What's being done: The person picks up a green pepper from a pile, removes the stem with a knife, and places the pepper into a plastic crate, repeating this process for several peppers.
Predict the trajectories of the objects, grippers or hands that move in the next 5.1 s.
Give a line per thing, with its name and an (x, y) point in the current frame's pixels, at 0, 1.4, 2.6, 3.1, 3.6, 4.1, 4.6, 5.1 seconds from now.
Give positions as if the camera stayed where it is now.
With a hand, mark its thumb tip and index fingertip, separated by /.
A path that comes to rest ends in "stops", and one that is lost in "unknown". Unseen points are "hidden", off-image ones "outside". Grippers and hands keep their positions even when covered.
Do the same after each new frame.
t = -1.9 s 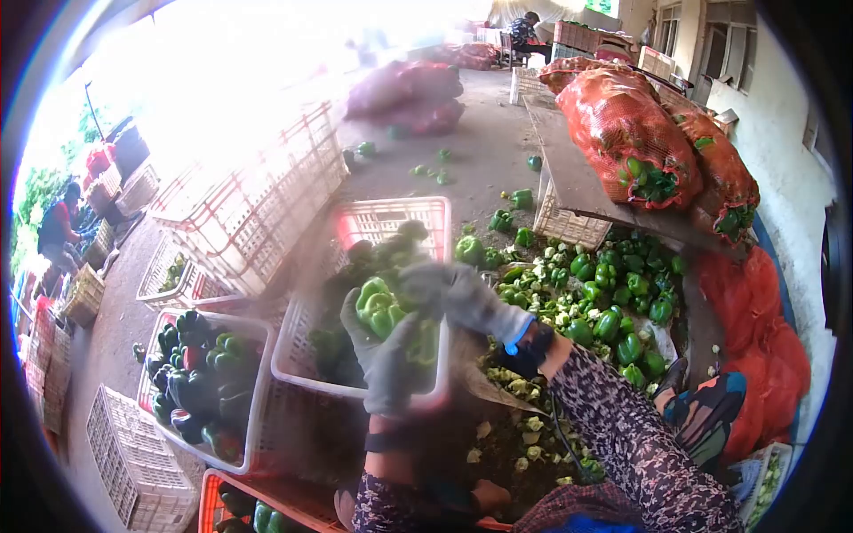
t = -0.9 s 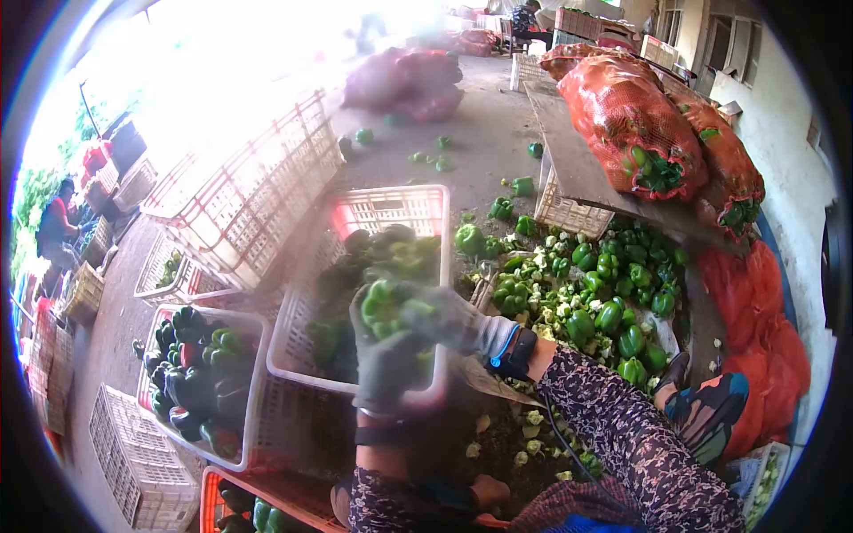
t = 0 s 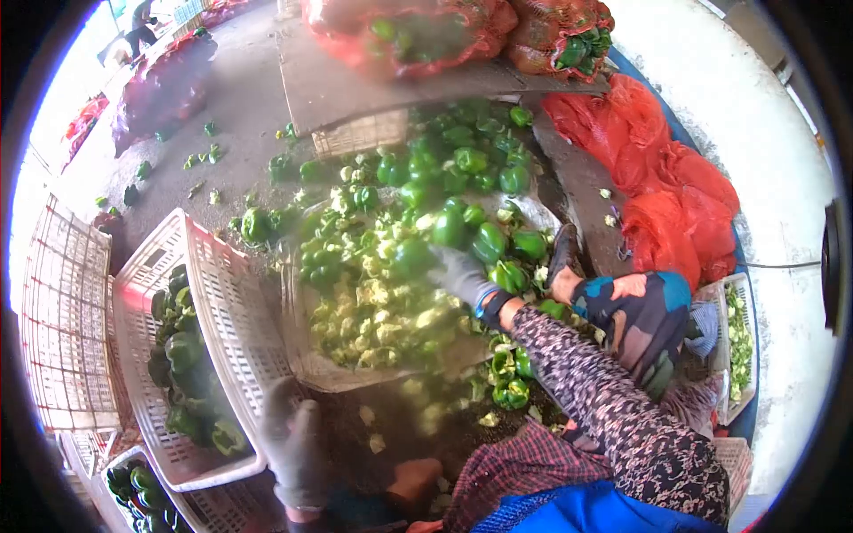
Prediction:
small knife: hidden hidden hidden hidden (162, 360) (241, 476) hidden hidden
green bell pepper: (413, 257) (316, 450) (147, 479) (150, 455) (167, 410) (167, 435) (170, 449) hidden
left hand: (311, 406)/(285, 378) (324, 485)/(292, 425) (168, 479)/(128, 440) (161, 443)/(149, 443) (171, 431)/(135, 407) (153, 439)/(157, 425) (157, 431)/(163, 425) (281, 384)/(263, 364)
right hand: (429, 274)/(435, 246) (346, 467)/(309, 422) (143, 476)/(137, 467) (144, 444)/(133, 434) (160, 384)/(164, 392) (165, 411)/(167, 403) (172, 356)/(183, 346) (525, 319)/(527, 299)

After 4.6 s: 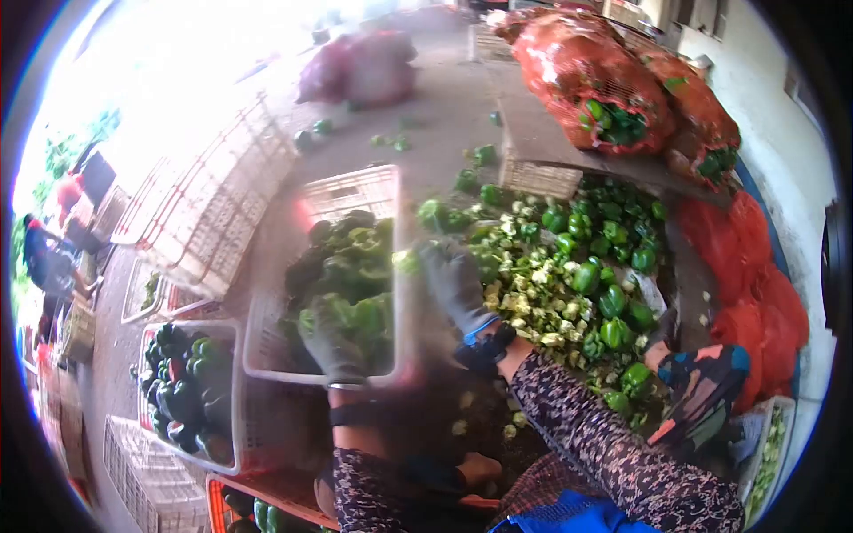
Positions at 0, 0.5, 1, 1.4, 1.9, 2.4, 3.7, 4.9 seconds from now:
green bell pepper: (617, 401) (617, 401) (615, 376) (597, 385) (596, 397) (586, 402) (337, 377) (391, 373)
left hand: (323, 300)/(327, 300) (467, 312)/(456, 294) (575, 363)/(574, 360) (578, 375)/(589, 367) (612, 416)/(580, 366) (601, 435)/(553, 372) (295, 393)/(306, 343) (387, 387)/(404, 354)
right hand: (424, 240)/(423, 243) (627, 356)/(632, 344) (615, 394)/(631, 361) (616, 416)/(627, 400) (649, 457)/(641, 452) (602, 451)/(603, 444) (414, 368)/(437, 255) (408, 384)/(390, 349)

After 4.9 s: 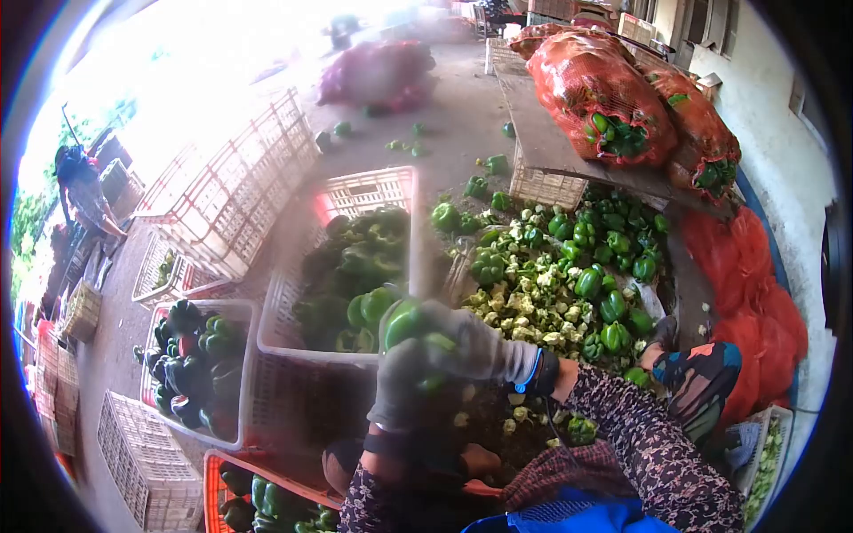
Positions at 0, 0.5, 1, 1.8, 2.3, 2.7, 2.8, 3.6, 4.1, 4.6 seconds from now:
small knife: hidden hidden (590, 278) (591, 306) (590, 320) hidden hidden hidden hidden (352, 254)
green bell pepper: (411, 336) (458, 316) (469, 292) hidden hidden hidden hidden hidden hidden hidden
green bell pepper: (580, 430) (580, 430) (580, 430) (580, 430) (571, 357) (492, 271) (430, 251) (351, 267) (353, 293) (363, 296)
left hand: (409, 342)/(424, 318) (447, 325)/(449, 305) (471, 282)/(459, 267) (528, 342)/(528, 333) (540, 401)/(529, 366) (484, 297)/(463, 272) (433, 279)/(426, 265) (351, 288)/(338, 278) (325, 294)/(323, 287) (327, 297)/(334, 286)
right hand: (425, 346)/(412, 312) (478, 324)/(461, 288) (574, 285)/(576, 262) (592, 373)/(594, 370) (600, 339)/(602, 330) (522, 229)/(524, 216) (439, 192)/(440, 183) (349, 280)/(353, 248) (346, 304)/(331, 281) (356, 282)/(353, 287)

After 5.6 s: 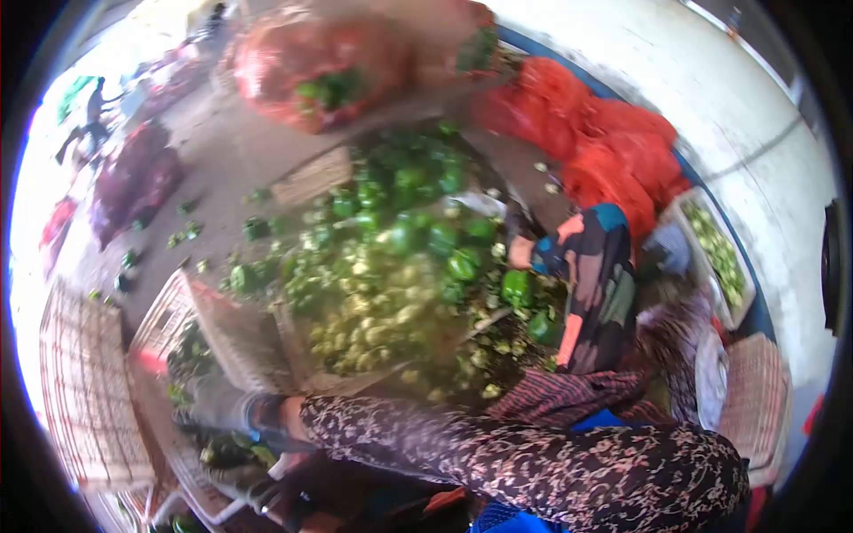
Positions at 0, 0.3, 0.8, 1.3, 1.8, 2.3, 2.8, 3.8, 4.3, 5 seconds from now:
small knife: hidden hidden hidden hidden (435, 377) (459, 357) hidden hidden hidden hidden
green bell pepper: (517, 288) (517, 288) (513, 283) (423, 339) (398, 391) (364, 407) (439, 394) (276, 457) (310, 426) (350, 414)
left hand: (202, 454)/(198, 437) (253, 386)/(251, 366) (384, 315)/(378, 309) (457, 356)/(376, 328) (441, 398)/(355, 370) (359, 439)/(353, 376) (468, 406)/(408, 377) (296, 453)/(259, 441) (350, 432)/(255, 427) (378, 425)/(329, 384)
right hand: (188, 405)/(188, 381) (411, 296)/(402, 280) (517, 292)/(514, 262) (449, 319)/(422, 306) (450, 398)/(447, 388) (465, 387)/(456, 381) (466, 422)/(426, 349) (179, 389)/(151, 290) (321, 450)/(292, 403) (389, 434)/(332, 391)

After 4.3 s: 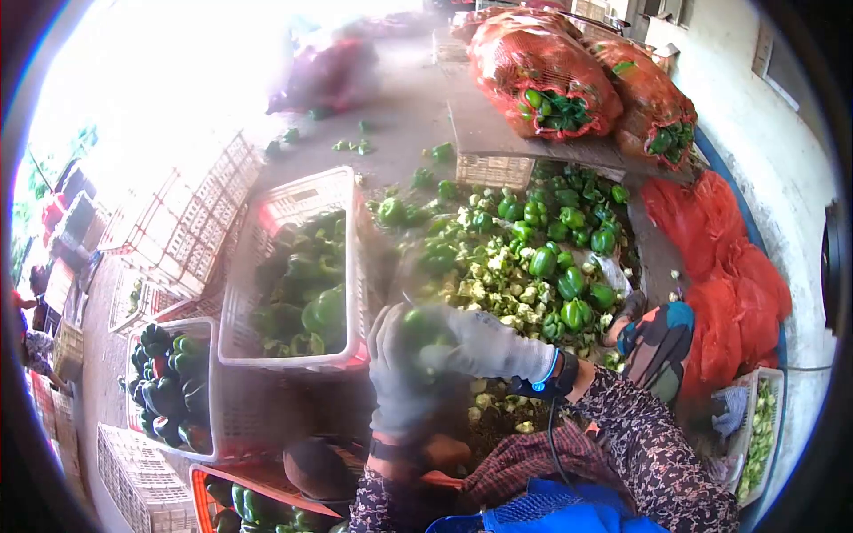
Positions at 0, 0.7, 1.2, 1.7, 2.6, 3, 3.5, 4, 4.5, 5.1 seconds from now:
small knife: hidden hidden (533, 305) (608, 233) (587, 345) (574, 306) (535, 389) (537, 385) hidden hidden
green bell pepper: (424, 333) (463, 339) (470, 331) hidden hidden hidden hidden hidden hidden hidden
green bell pepper: (599, 405) (599, 405) (599, 405) (599, 405) (568, 370) (507, 349) (505, 365) (513, 362) (507, 372) (506, 409)
left hand: (445, 360)/(392, 302) (473, 366)/(449, 319) (437, 336)/(446, 317) (328, 342)/(333, 329) (514, 391)/(528, 343) (545, 373)/(499, 320) (535, 384)/(486, 336) (543, 390)/(498, 333) (521, 393)/(491, 339) (510, 414)/(518, 374)
right hand: (422, 354)/(416, 311) (468, 382)/(453, 323) (528, 332)/(513, 303) (602, 254)/(607, 247) (591, 361)/(591, 357) (566, 344)/(561, 343) (531, 405)/(526, 397) (533, 403)/(537, 412) (522, 397)/(527, 341) (542, 418)/(518, 384)

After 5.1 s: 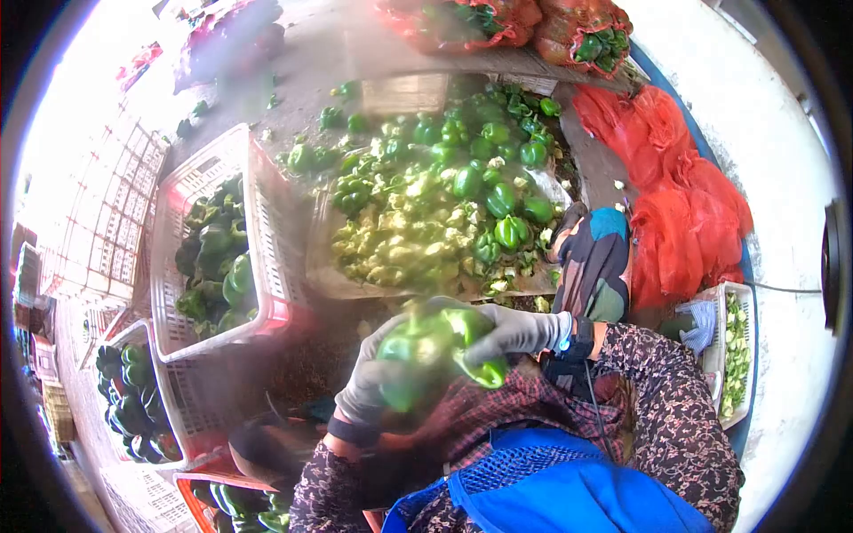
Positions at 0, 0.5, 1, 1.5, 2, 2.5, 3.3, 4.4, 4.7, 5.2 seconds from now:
small knife: hidden hidden hidden (366, 259) (432, 226) (724, 324) (523, 126) (489, 172) (438, 166) (438, 204)
green bell pepper: (426, 353) (213, 326) (275, 325) (344, 323) (197, 297) hidden hidden hidden hidden hidden
green bell pepper: (510, 232) (510, 232) (510, 232) (510, 232) (510, 232) (510, 232) (510, 232) (464, 193) (418, 188) (408, 190)
left hand: (418, 363)/(427, 311) (231, 330)/(230, 294) (338, 327)/(267, 281) (392, 348)/(333, 281) (230, 300)/(205, 272) (235, 277)/(235, 265) (414, 181)/(412, 173) (476, 183)/(452, 170) (429, 174)/(397, 172) (416, 182)/(391, 173)
right hand: (465, 362)/(432, 322) (183, 231)/(196, 128) (306, 310)/(302, 283) (365, 293)/(347, 297) (425, 245)/(399, 212) (767, 272)/(759, 237) (527, 141)/(520, 139) (485, 189)/(478, 171) (448, 169)/(455, 180) (447, 208)/(448, 209)

